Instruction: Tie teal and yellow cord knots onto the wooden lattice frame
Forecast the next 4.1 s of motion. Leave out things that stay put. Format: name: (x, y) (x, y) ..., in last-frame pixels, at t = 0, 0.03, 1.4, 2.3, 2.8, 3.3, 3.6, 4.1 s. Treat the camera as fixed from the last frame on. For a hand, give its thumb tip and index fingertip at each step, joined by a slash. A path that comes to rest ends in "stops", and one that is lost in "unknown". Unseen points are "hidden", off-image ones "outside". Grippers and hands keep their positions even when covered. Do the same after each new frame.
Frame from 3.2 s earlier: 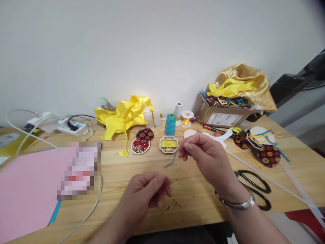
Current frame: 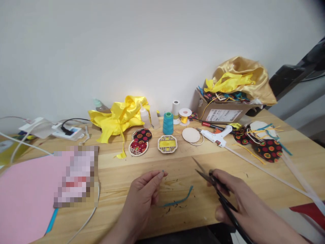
black scissors: (219, 190) (216, 191) (191, 193) (237, 171) stops
left hand: (163, 172)/(166, 174) (163, 172)/(166, 174) (167, 178)/(169, 183) (147, 163)/(164, 164) (155, 170)/(170, 167) (170, 183)/(175, 174) (174, 183)/(178, 189) (157, 172)/(160, 174)
right hand: (213, 203)/(212, 189) (210, 208)/(209, 192) (182, 205)/(194, 204) (235, 168)/(235, 168) (169, 182)/(162, 174) (174, 176)/(177, 185) (173, 176)/(178, 186) (175, 167)/(171, 169)

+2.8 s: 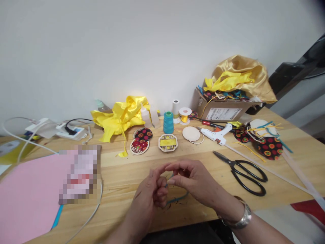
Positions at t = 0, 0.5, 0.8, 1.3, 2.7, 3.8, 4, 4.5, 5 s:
teal cord: (171, 201) (172, 201) (173, 201) (166, 198) (163, 190) (163, 189) (163, 190) (167, 193) (170, 187)
left hand: (156, 167)/(170, 165) (171, 179)/(175, 171) (174, 179)/(178, 185) (158, 169)/(161, 171) (164, 168)/(168, 166) (163, 168)/(168, 164) (163, 167)/(168, 164) (167, 171)/(171, 170) (171, 175)/(175, 182)
right hand: (169, 179)/(162, 171) (174, 172)/(177, 181) (173, 172)/(178, 183) (176, 164)/(172, 167) (172, 177)/(168, 180) (172, 181)/(167, 181) (172, 179)/(167, 181) (170, 167)/(166, 162) (173, 160)/(173, 163)

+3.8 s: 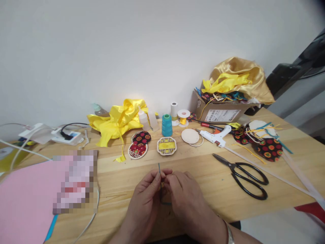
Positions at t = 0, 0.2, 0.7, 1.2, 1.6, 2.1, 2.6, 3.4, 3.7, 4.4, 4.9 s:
teal cord: (161, 197) (162, 197) (166, 201) (169, 194) (168, 157) (166, 167) (168, 200) (165, 207) (165, 213) (162, 218) (161, 220)
left hand: (162, 173)/(167, 169) (162, 173)/(167, 169) (166, 177)/(170, 176) (170, 181)/(174, 188) (160, 172)/(159, 161) (165, 178)/(181, 189) (163, 171)/(167, 175) (164, 168)/(167, 173) (170, 174)/(170, 184) (170, 177)/(171, 187) (167, 176)/(172, 181)
right hand: (171, 186)/(166, 187) (171, 185)/(166, 187) (169, 173)/(165, 167) (171, 166)/(172, 169) (191, 139)/(191, 144) (176, 181)/(175, 189) (181, 231)/(175, 240) (179, 187)/(175, 196) (163, 173)/(161, 175) (171, 175)/(157, 157) (172, 167)/(175, 173)

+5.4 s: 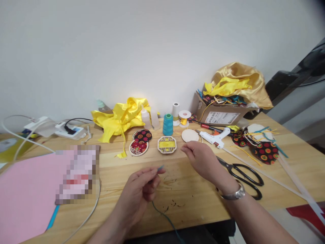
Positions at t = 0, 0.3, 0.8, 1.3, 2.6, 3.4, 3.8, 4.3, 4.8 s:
teal cord: (157, 209) (154, 201) (157, 198) (162, 190) (161, 179) (161, 177) (162, 176) stops
left hand: (158, 169)/(165, 170) (154, 167)/(159, 165) (154, 161)/(159, 165) (163, 153)/(165, 163) (159, 146)/(160, 157) (153, 148)/(156, 160) (156, 149)/(159, 158) (159, 148)/(161, 158) (156, 148)/(160, 154)
right hand: (182, 149)/(182, 155) (175, 170)/(174, 172) (171, 167)/(173, 171) (182, 141)/(182, 148) (182, 133)/(186, 143) (166, 148)/(170, 153) (167, 149)/(171, 153) (168, 148)/(171, 153) (166, 150)/(168, 154)

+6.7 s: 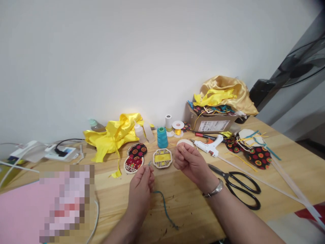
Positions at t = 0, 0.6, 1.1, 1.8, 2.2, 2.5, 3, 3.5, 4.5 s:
left hand: (151, 166)/(152, 171) (148, 164)/(149, 169) (148, 165)/(151, 170) (157, 168)/(159, 177) (160, 170)/(161, 178) (158, 169)/(160, 177) (157, 168)/(157, 175) (159, 169)/(159, 176) (160, 169)/(160, 177)
right hand: (180, 148)/(182, 155) (173, 168)/(176, 171) (186, 143)/(186, 152) (160, 177)/(167, 181) (161, 170)/(167, 175) (163, 157)/(170, 165) (159, 174)/(157, 170) (160, 173)/(159, 174) (161, 175)/(158, 176)

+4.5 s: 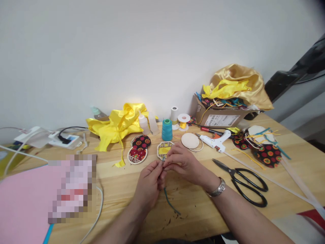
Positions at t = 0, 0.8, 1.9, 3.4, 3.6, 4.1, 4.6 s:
teal cord: (165, 190) (165, 190) (166, 190) (168, 166) (166, 171) (165, 167) (164, 180)
left hand: (165, 161)/(165, 169) (166, 162)/(170, 167) (168, 164)/(170, 171) (173, 168)/(182, 174) (164, 160)/(175, 168) (167, 163)/(171, 167) (164, 161)/(165, 162)
right hand: (166, 167)/(163, 168) (169, 158)/(169, 162) (167, 164)/(163, 161) (184, 146)/(186, 150) (172, 165)/(174, 169) (169, 192)/(173, 197) (167, 226)/(172, 227)

